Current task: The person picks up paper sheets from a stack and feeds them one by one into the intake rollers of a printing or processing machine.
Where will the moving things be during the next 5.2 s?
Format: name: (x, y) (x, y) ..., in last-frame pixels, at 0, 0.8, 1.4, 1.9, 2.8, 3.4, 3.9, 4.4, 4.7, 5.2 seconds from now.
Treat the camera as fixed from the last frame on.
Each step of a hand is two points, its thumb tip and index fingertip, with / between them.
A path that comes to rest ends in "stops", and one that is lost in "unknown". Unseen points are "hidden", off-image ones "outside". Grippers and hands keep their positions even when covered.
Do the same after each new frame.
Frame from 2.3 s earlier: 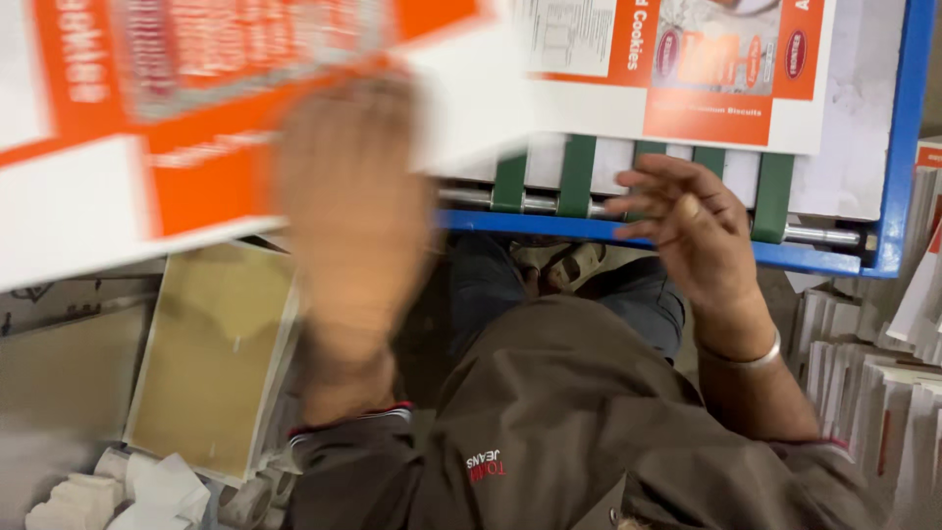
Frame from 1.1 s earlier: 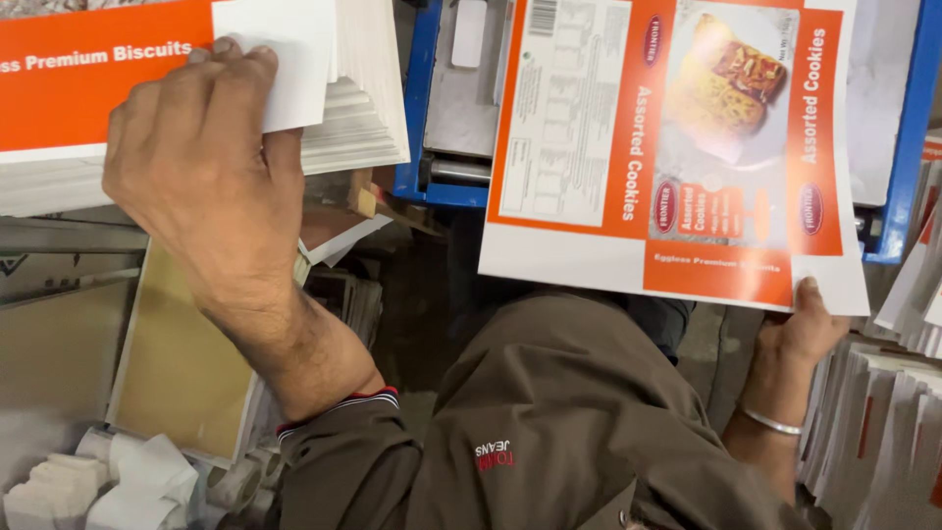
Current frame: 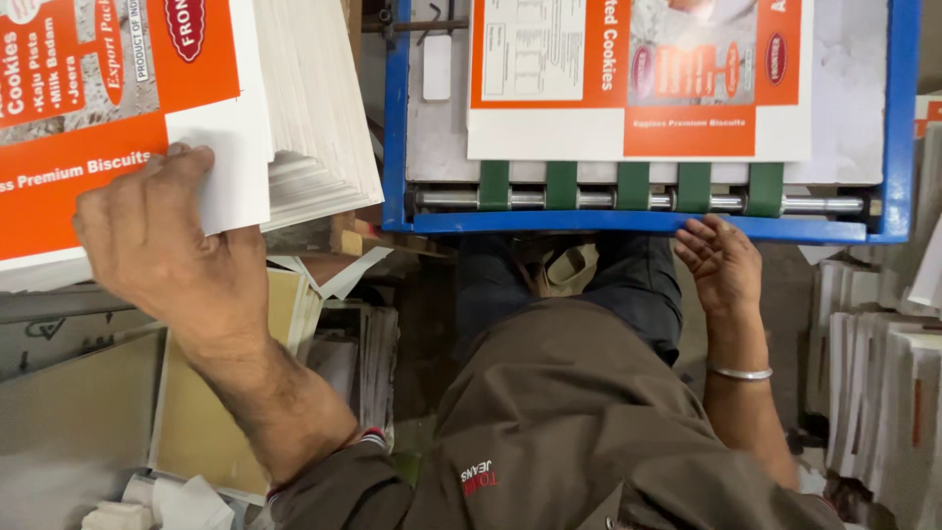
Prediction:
orange and white printed cookie box sheet: (118, 103) (336, 135) (693, 85) (674, 105) (655, 63) (655, 63) hidden hidden hidden hidden
orange and white printed cookie box sheet: hidden hidden (120, 119) (118, 115) (68, 151) (527, 120) (686, 95) (670, 126) (669, 97) (647, 73)
orange and white printed cookie box sheet: hidden hidden hidden hidden hidden (44, 178) (100, 140) (136, 117) (130, 127) (88, 113)
left hand: (233, 187)/(201, 167) (603, 283)/(594, 194) (241, 203)/(205, 147) (189, 225)/(186, 183) (206, 159)/(150, 122) (445, 341)/(392, 261) (218, 207)/(213, 163) (187, 221)/(182, 184) (204, 221)/(185, 188) (127, 208)/(96, 146)
right hand: (726, 221)/(709, 218) (632, 159)/(613, 127) (813, 184)/(835, 155) (788, 225)/(805, 205) (693, 164)/(662, 151) (771, 105)/(776, 64) (835, 199)/(862, 159) (822, 243)/(840, 210) (822, 178)/(831, 151) (706, 187)/(685, 180)

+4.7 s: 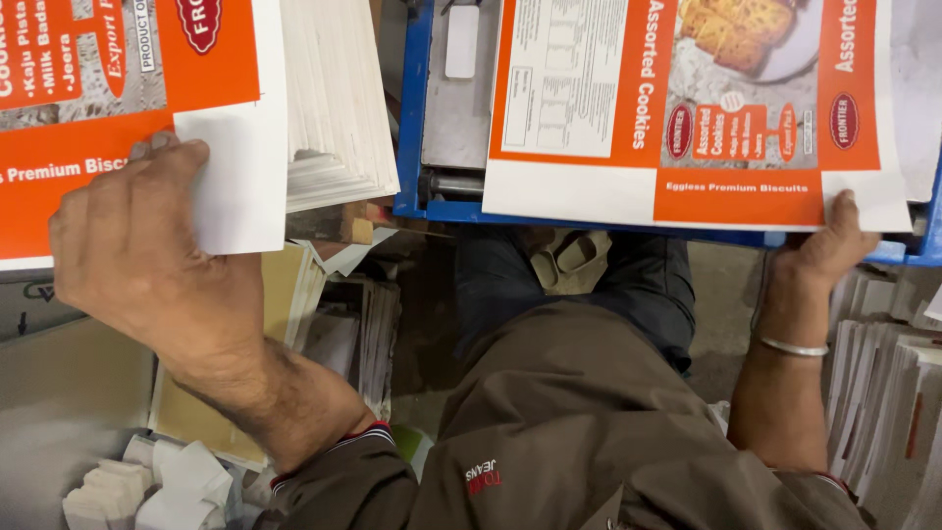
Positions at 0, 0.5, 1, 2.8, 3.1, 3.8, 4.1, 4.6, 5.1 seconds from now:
orange and white printed cookie box sheet: (695, 96) (674, 69) (674, 69) hidden hidden hidden hidden hidden hidden
orange and white printed cookie box sheet: (132, 103) (88, 86) (301, 159) (680, 70) (682, 48) (682, 48) hidden hidden hidden
orange and white printed cookie box sheet: hidden (192, 106) hidden (144, 35) (267, 52) (481, 83) (695, 84) (669, 150) (684, 93)
orange and white printed cookie box sheet: hidden hidden hidden hidden (162, 40) (162, 40) (135, 48) (133, 77) (136, 72)
left hand: (208, 205)/(190, 169) (127, 190)/(96, 122) (587, 277)/(582, 195) (214, 213)/(189, 168) unknown
right hand: (848, 191)/(861, 163) (727, 193)/(705, 184) (624, 180)/(593, 151) (765, 200)/(750, 195) (711, 197)/(687, 181) (777, 148)/(788, 111) (835, 186)/(872, 156) (803, 291)/(829, 262) (818, 205)/(830, 184)

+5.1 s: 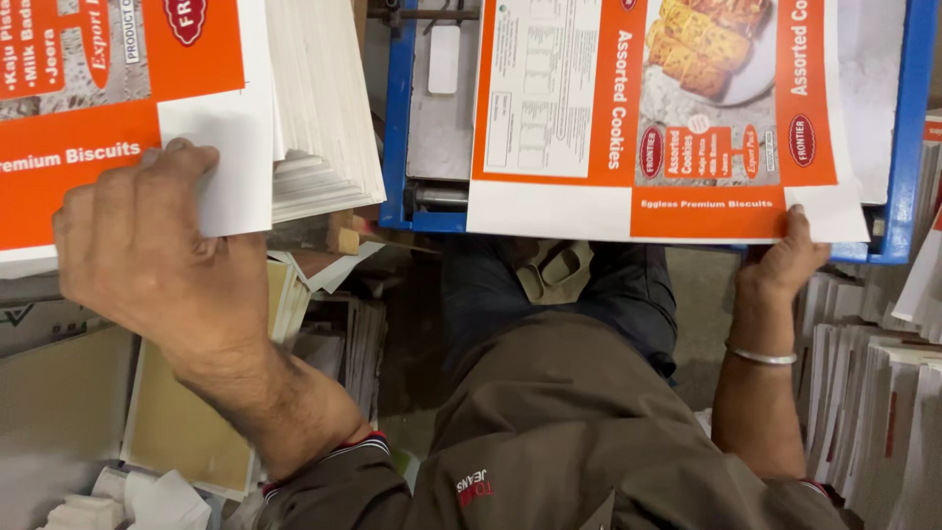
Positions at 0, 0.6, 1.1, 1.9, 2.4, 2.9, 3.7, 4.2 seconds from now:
orange and white printed cookie box sheet: (662, 103) (642, 75) (642, 75) hidden hidden hidden hidden hidden
orange and white printed cookie box sheet: (125, 96) (79, 86) (358, 172) (679, 137) (673, 126) (663, 88) (753, 47) hidden
orange and white printed cookie box sheet: hidden (230, 107) (188, 109) (119, 112) (121, 106) (127, 113) (322, 168) (647, 85)
left hand: (234, 190)/(201, 172) (169, 199)/(150, 144) (548, 338)/(520, 246) (228, 206)/(192, 160) (207, 201)/(179, 178) (211, 216)/(184, 184) (591, 314)/(576, 228) (243, 192)/(195, 124)
right hand: (795, 208)/(805, 187) (689, 210)/(667, 194) (684, 168)/(672, 129) (827, 267)/(846, 239) (822, 247)/(841, 216) (752, 200)/(737, 199) (648, 186)/(629, 141) (814, 168)/(840, 137)

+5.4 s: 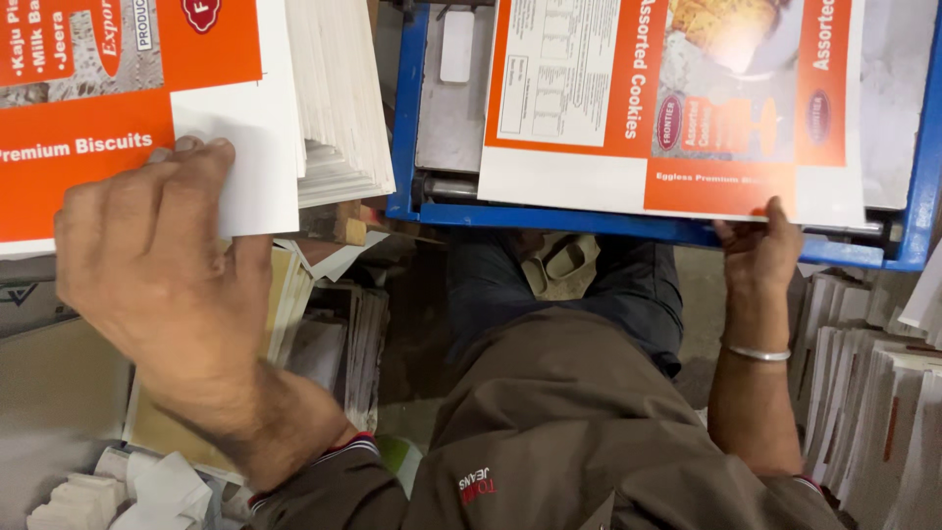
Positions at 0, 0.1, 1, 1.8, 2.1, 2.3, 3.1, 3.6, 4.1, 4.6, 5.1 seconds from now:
orange and white printed cookie box sheet: (674, 96) (669, 89) (826, 29) hidden hidden hidden hidden hidden hidden hidden hidden
orange and white printed cookie box sheet: (132, 96) (136, 90) (472, 150) (667, 159) (674, 140) (677, 119) (738, 75) (738, 75) hidden hidden hidden
orange and white printed cookie box sheet: hidden hidden (44, 137) (137, 105) (147, 104) (148, 104) (307, 154) (594, 131) (690, 125) (671, 161) (665, 105)
orange and white printed cookie box sheet: hidden hidden hidden hidden hidden hidden hidden (128, 122) (123, 125) (146, 103) (127, 109)
left hand: (233, 232)/(210, 179) (197, 222)/(168, 172) (468, 299)/(427, 224) (208, 207)/(219, 164) (207, 202)/(217, 179) (222, 206)/(225, 179) (550, 250)/(543, 178) (365, 253)/(308, 183) (206, 200)/(212, 162) (214, 197)/(204, 147) (218, 205)/(208, 169)
right hand: (778, 199)/(763, 187) (751, 207)/(731, 201) (772, 150)/(779, 113) (802, 298)/(826, 271) (810, 260)/(828, 234) (801, 221)/(814, 202) (636, 247)/(601, 193) (798, 161)/(815, 129) (833, 253)/(851, 228) (810, 282)/(821, 266) (775, 204)/(759, 206)

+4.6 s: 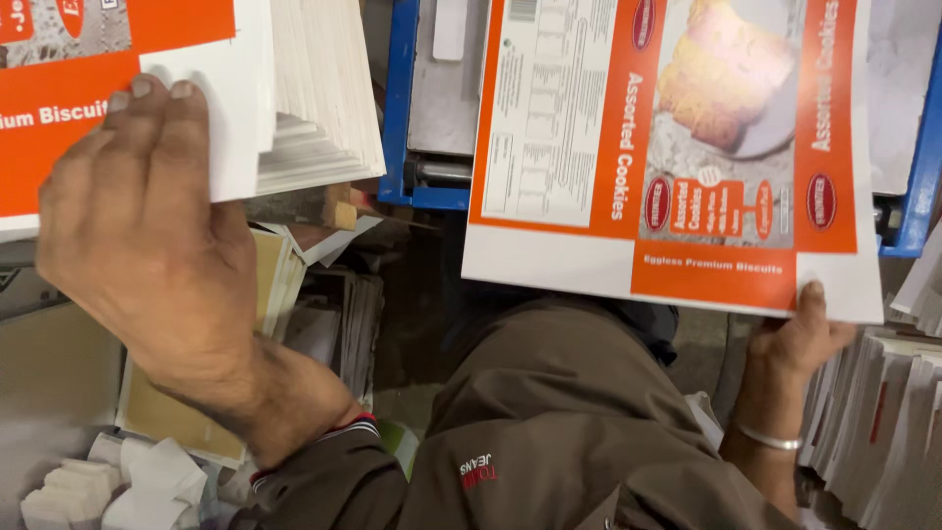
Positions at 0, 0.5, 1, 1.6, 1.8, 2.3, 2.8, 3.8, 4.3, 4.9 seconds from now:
orange and white printed cookie box sheet: (677, 147) (672, 88) (667, 64) (667, 64) hidden hidden hidden hidden hidden hidden
orange and white printed cookie box sheet: (118, 74) (95, 80) (45, 49) (439, 124) (620, 90) (690, 136) (683, 113) (752, 56) (752, 56) hidden
orange and white printed cookie box sheet: hidden hidden hidden outside outside (111, 73) (100, 72) (303, 137) (618, 101) (673, 144)
orange and white printed cookie box sheet: hidden hidden hidden hidden hidden hidden hidden hidden (103, 92) (116, 77)
left hand: (199, 180)/(185, 125) (202, 188)/(190, 149) (126, 136)/(60, 56) (472, 343)/(436, 258) (280, 208)/(206, 143) (194, 176)/(199, 132) (173, 195)/(178, 144) (571, 241)/(574, 172) (364, 231)/(291, 151) (218, 195)/(186, 138)
right hand: (814, 274)/(826, 258) (781, 193)/(764, 195) (685, 189)/(657, 171) (770, 130)/(777, 88) (811, 152)/(839, 113) (825, 275)/(854, 244) (824, 236)/(848, 206) (633, 228)/(613, 170) (806, 152)/(823, 119) (803, 281)/(830, 252)

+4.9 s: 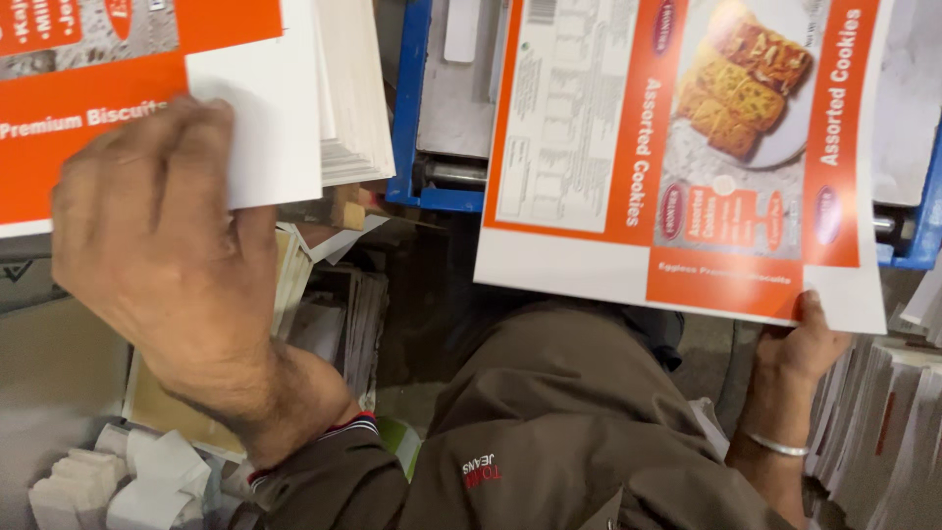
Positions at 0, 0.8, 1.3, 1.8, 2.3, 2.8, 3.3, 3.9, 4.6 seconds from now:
orange and white printed cookie box sheet: (680, 155) (681, 100) (716, 83) (716, 83) hidden hidden hidden hidden hidden
orange and white printed cookie box sheet: (147, 81) (151, 88) (269, 122) (437, 145) (719, 97) (671, 162) (686, 105) (728, 97) hidden
orange and white printed cookie box sheet: hidden hidden hidden (7, 132) (129, 72) (166, 69) (140, 85) (182, 223) (645, 99)
left hand: (237, 197)/(210, 141) (228, 197)/(209, 148) (446, 205)/(438, 137) (450, 290)/(391, 198) (227, 158)/(216, 112) (225, 151)/(203, 110) (227, 158)/(204, 129) (447, 194)/(434, 135) outside/(746, 500)
right hand: (808, 293)/(836, 265) (770, 210)/(756, 208) (656, 227)/(621, 185) (769, 144)/(784, 98) (855, 216)/(884, 181) (803, 305)/(831, 275) (812, 208)/(820, 185) (675, 213)/(639, 191) (822, 171)/(804, 148)

